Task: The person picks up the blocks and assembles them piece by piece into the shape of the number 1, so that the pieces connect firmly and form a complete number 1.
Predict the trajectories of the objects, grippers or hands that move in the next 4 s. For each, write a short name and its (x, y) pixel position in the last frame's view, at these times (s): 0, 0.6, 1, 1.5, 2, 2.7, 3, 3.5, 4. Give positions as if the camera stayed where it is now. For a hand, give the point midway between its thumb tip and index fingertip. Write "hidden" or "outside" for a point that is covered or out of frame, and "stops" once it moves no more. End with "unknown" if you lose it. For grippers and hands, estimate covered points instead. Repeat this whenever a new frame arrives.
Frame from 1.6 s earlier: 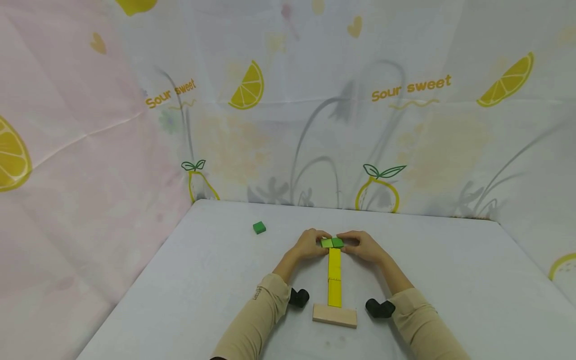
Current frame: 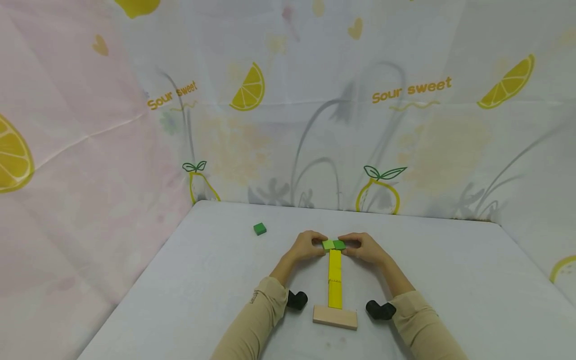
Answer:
left hand: (323, 247) (322, 248) (322, 248) (323, 247) (315, 245) (287, 236) (277, 234) (259, 227) (257, 227)

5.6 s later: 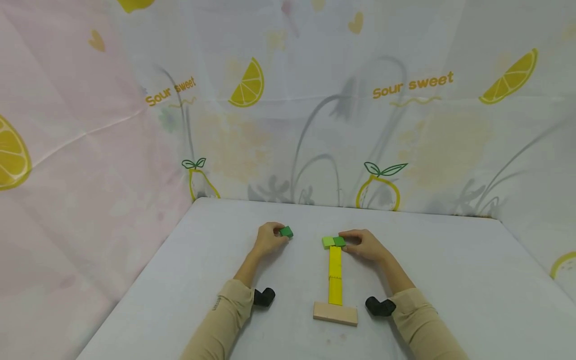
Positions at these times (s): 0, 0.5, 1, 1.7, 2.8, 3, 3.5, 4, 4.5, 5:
dark green cube block: (286, 232) (297, 235) (308, 238) (315, 240) stops
left hand: (280, 234) (292, 237) (303, 240) (310, 241) (315, 243) stops

